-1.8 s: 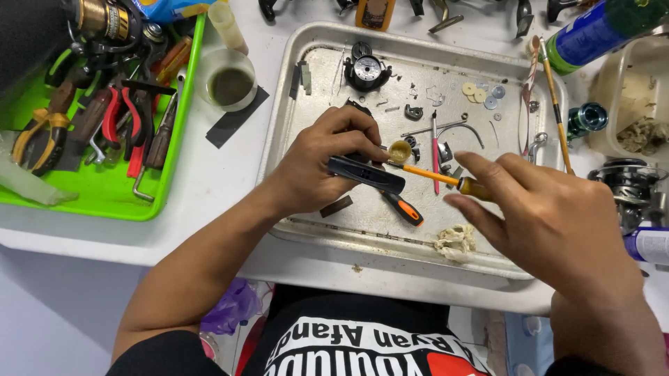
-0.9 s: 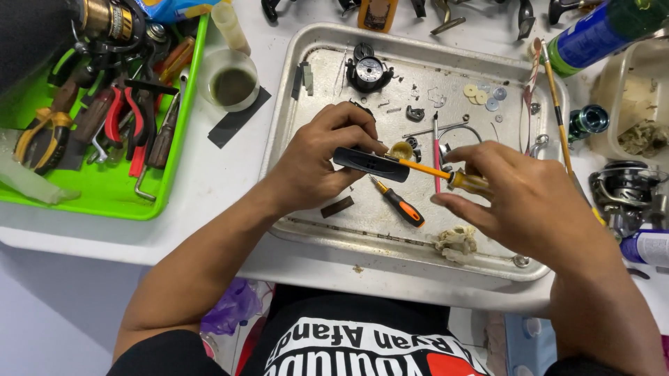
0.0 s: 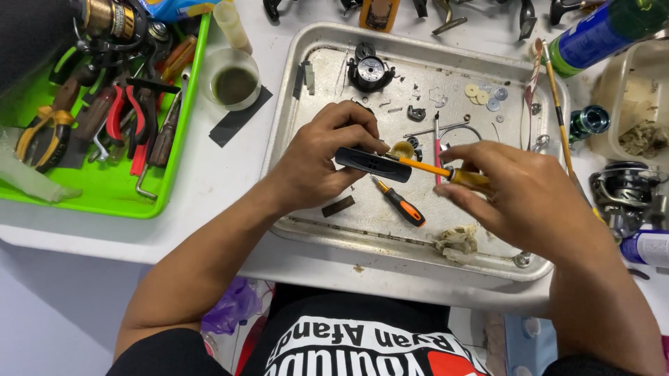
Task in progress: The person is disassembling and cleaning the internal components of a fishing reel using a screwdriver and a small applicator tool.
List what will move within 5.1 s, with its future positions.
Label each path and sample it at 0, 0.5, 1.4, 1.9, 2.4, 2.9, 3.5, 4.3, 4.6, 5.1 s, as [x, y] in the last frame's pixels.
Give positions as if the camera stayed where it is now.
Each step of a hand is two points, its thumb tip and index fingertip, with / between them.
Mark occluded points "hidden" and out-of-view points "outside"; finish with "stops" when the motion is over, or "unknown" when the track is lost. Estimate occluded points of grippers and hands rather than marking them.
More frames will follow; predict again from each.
black fishing reel body: [365, 161] [365, 162] [337, 128] [340, 138] [341, 165] [344, 171] [348, 179] [350, 184] [350, 180] [338, 150]
yellow screwdriver: [454, 175] [449, 174] [394, 217] [413, 206] [462, 172] [463, 172] [465, 182] [458, 189] [462, 187] [462, 156]
left hand: [375, 161]/[384, 150] [374, 159]/[385, 149] [344, 102]/[348, 119] [356, 114]/[359, 126] [374, 157]/[381, 154] [383, 171]/[388, 168] [383, 181]/[390, 182] [382, 185]/[381, 189] [384, 178]/[395, 179] [361, 114]/[378, 135]
right hand: [440, 196]/[447, 160] [448, 183]/[440, 172] [388, 222]/[383, 214] [420, 213]/[410, 203] [469, 192]/[459, 167] [469, 191]/[458, 165] [472, 197]/[461, 176] [455, 203]/[451, 190] [466, 202]/[455, 179] [479, 169]/[471, 156]

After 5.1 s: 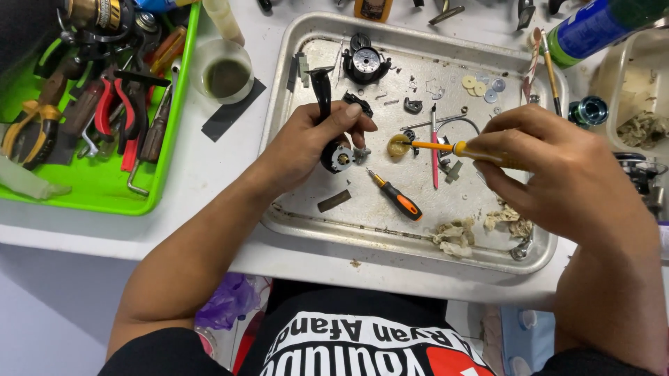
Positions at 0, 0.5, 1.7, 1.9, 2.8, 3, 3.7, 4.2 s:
black fishing reel body: [333, 144] [338, 144] [340, 147] [341, 147] [349, 147] [349, 145] [376, 157] [384, 165]
yellow screwdriver: [460, 149] [445, 150] [450, 156] [456, 159] [509, 142] [536, 107] [503, 97] [453, 133]
left hand: [357, 108]/[374, 129] [358, 113]/[372, 132] [362, 118]/[373, 135] [364, 120]/[371, 136] [355, 105]/[378, 139] [347, 100]/[370, 133] [373, 167]/[405, 111] [387, 181]/[379, 119]
right hand: [477, 162]/[469, 149] [456, 168]/[451, 148] [468, 175]/[458, 156] [473, 175]/[466, 163] [548, 168]/[559, 129] [580, 132]/[571, 90] [505, 115]/[488, 105] [409, 177]/[409, 141]

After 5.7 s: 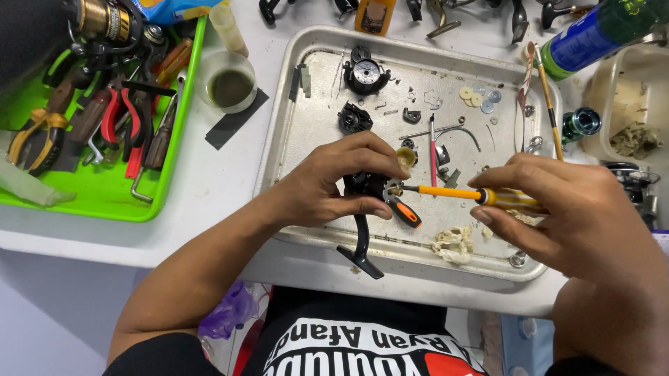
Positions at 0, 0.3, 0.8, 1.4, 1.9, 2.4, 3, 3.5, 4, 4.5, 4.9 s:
black fishing reel body: [366, 188] [365, 186] [364, 182] [363, 182] [364, 184] [363, 181] [363, 177] [359, 171] stops
yellow screwdriver: [484, 195] [488, 191] [487, 186] [483, 185] [481, 187] [476, 189] [470, 187] [462, 178] [460, 171] stops
left hand: [389, 215]/[404, 176] [390, 210]/[406, 172] [392, 204]/[403, 168] [392, 203]/[403, 168] [392, 201]/[403, 166] [392, 196]/[399, 162] [389, 186]/[393, 156] [386, 179]/[387, 147] stops
right hand: [477, 218]/[479, 187] [481, 204]/[487, 181] [474, 194]/[486, 171] [474, 194]/[484, 171] [473, 200]/[478, 176] [473, 200]/[495, 184] [468, 201]/[484, 183] [456, 191]/[472, 172] [452, 182]/[464, 166] [452, 188]/[462, 169] [449, 189]/[465, 168]

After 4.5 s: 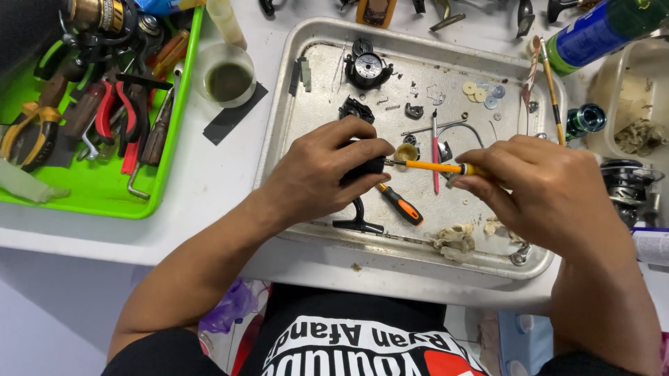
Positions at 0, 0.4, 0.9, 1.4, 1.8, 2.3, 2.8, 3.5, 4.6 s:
left hand: [386, 179]/[389, 147] [386, 178]/[388, 146] [385, 176]/[390, 147] [386, 178]/[388, 151] [384, 175]/[386, 143] [383, 172]/[385, 148] [382, 169]/[388, 124] [384, 194]/[390, 153] [381, 186]/[384, 152]
right hand: [455, 186]/[466, 167] [452, 187]/[468, 166] [456, 178]/[466, 165] [461, 167]/[462, 172] [442, 175]/[457, 156] [437, 179]/[435, 162] [460, 178]/[460, 153] [471, 174]/[467, 171] [452, 186]/[454, 167]

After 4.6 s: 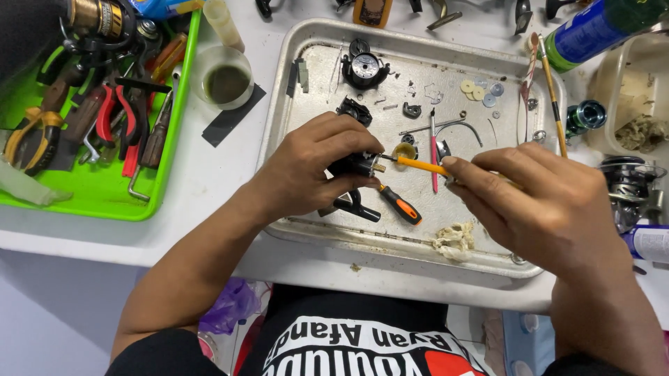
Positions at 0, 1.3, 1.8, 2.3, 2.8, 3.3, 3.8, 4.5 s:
black fishing reel body: [351, 167] [354, 170] [348, 155] [348, 158] [349, 158] [349, 163] [345, 148] [340, 138]
yellow screwdriver: hidden [451, 183] hidden hidden hidden hidden [438, 178] [429, 202]
left hand: [378, 184]/[380, 150] [381, 177]/[379, 152] [376, 168]/[373, 135] [376, 171]/[375, 139] [373, 177]/[377, 141] [372, 178]/[375, 146] [368, 162]/[366, 128] [365, 158]/[349, 115]
right hand: [447, 184]/[449, 165] [440, 195]/[447, 181] [451, 184]/[456, 166] [445, 183]/[451, 167] [446, 169]/[448, 170] [436, 191]/[439, 175] [442, 193]/[439, 161] [423, 213]/[437, 201]

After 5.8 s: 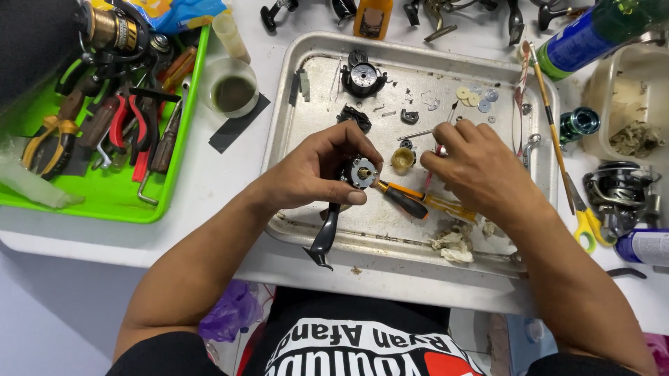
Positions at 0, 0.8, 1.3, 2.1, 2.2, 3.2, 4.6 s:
black fishing reel body: [353, 175] [367, 195] [367, 195] [365, 197] [366, 197] [367, 201] [368, 202]
pink applicator brush: [440, 146] [472, 195] [477, 196] [464, 203] [467, 209] [471, 207] [458, 214]
left hand: [363, 200]/[372, 157] [383, 219]/[392, 186] [382, 217]/[394, 184] [378, 220]/[392, 188] [378, 221]/[392, 187] [379, 228]/[395, 193] [381, 230]/[398, 197]
right hand: [444, 168]/[430, 160] [466, 205]/[469, 195] [478, 201]/[478, 196] [464, 213]/[461, 204] [470, 219]/[463, 207] [479, 215]/[472, 206] [465, 230]/[456, 215]

